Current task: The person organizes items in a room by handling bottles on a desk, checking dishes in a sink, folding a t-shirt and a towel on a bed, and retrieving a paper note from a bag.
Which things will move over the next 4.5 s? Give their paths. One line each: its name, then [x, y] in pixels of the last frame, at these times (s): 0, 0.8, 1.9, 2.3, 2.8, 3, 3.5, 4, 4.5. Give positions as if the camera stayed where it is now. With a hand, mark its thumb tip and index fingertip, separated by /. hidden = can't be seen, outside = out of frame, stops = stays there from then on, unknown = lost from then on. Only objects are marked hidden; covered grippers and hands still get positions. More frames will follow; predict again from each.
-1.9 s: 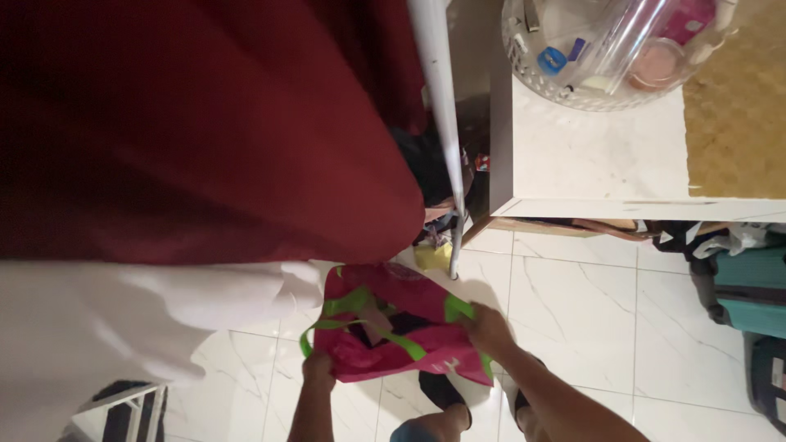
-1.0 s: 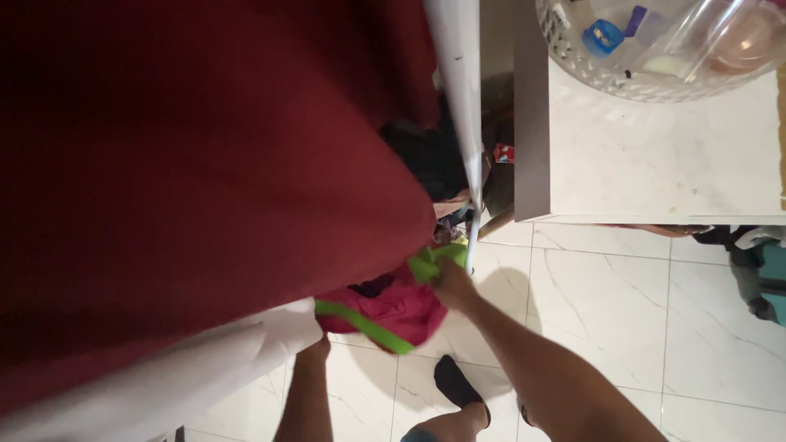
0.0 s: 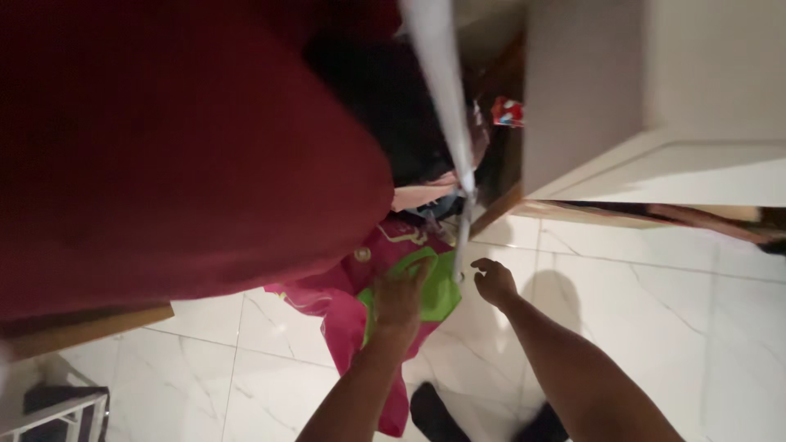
pink tote bag with green handles: [366, 295] [388, 274] [397, 252] [376, 261] [376, 261] [376, 261] [376, 261] [376, 261] hidden
yellow paper scrap: hidden [469, 260] [488, 298] [516, 299] outside hidden hidden hidden hidden
left hand: [419, 305]/[431, 251] [417, 190]/[436, 188] [381, 215]/[391, 213] [426, 291]/[415, 269] outside/[718, 351] unknown
right hand: [477, 273]/[475, 263] [472, 260]/[476, 249] [503, 318]/[508, 313] [544, 337]/[536, 331] outside unknown

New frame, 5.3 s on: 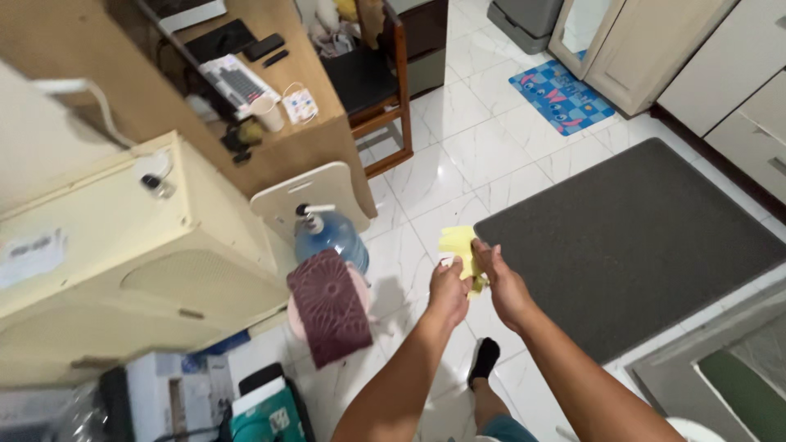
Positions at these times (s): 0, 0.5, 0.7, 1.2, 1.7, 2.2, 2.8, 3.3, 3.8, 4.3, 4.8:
yellow paper scrap: [461, 252] [502, 128] [508, 90] [524, 12] outside outside outside outside outside outside outside
left hand: [457, 258]/[465, 251] [493, 137]/[501, 132] [509, 104]/[516, 102] [519, 3]/[525, 6] outside outside outside outside outside outside outside
right hand: [498, 246]/[476, 242] [524, 148]/[512, 133] [522, 90]/[517, 86] [529, 17]/[526, 22] outside outside outside outside outside outside outside

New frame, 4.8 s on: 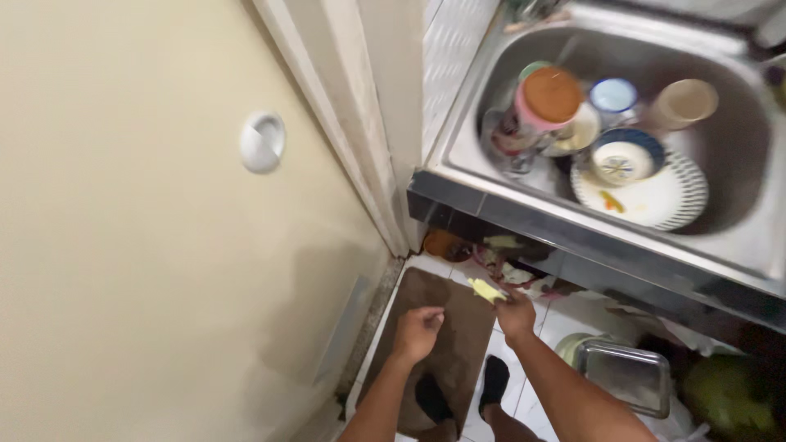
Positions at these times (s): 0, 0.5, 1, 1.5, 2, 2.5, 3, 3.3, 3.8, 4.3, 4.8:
yellow paper scrap: [486, 291] [462, 255] hidden hidden hidden hidden hidden hidden hidden hidden hidden
left hand: [441, 317]/[440, 311] [435, 296]/[436, 292] [438, 303]/[437, 296] [375, 371]/[368, 357] outside outside outside outside outside unknown
right hand: [498, 302]/[498, 288] [462, 264]/[466, 250] [453, 302]/[448, 295] [389, 347]/[380, 339] outside outside outside outside outside unknown

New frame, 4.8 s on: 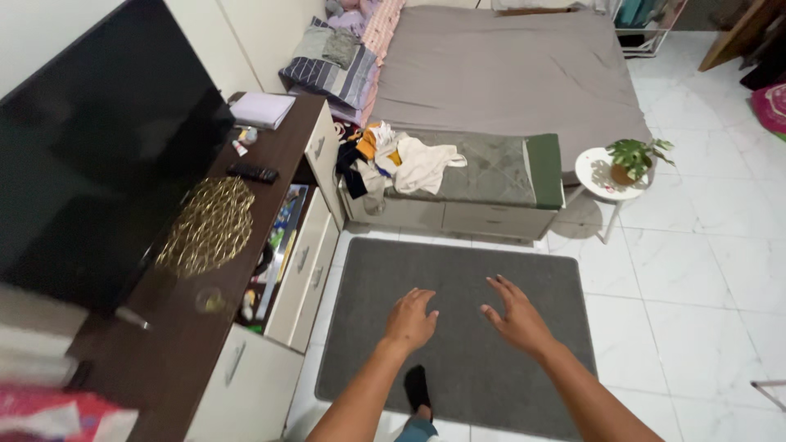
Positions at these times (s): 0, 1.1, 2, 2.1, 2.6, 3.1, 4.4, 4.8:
white shirt with pink print: [424, 165] [424, 165] [430, 166] [430, 157] [440, 109] [487, 24] [475, 162] [483, 127]
left hand: [435, 317]/[432, 295] [424, 147]/[420, 143] [412, 166]/[414, 161] [413, 162]/[415, 159] [432, 93]/[421, 102] [446, 1]/outside [442, 180]/[439, 184] [437, 134]/[437, 134]
right hand: [485, 311]/[492, 281] [449, 150]/[449, 140] [418, 159]/[419, 158] [421, 151]/[417, 148] [466, 100]/[470, 98] [578, 10]/[573, 2] [538, 184]/[538, 189] [546, 125]/[536, 126]

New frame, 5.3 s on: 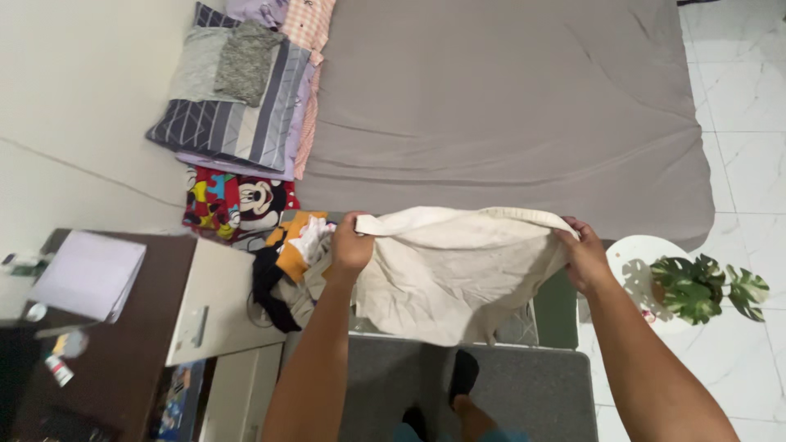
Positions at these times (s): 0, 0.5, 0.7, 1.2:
white shirt with pink print: [454, 268] [441, 278] stops
left hand: [374, 227]/[367, 214] [384, 293]/[370, 285] [383, 298]/[363, 282] [367, 285]/[364, 282]
right hand: [558, 230]/[560, 223] [513, 318]/[514, 320] [494, 318]/[501, 314] [520, 309]/[520, 312]

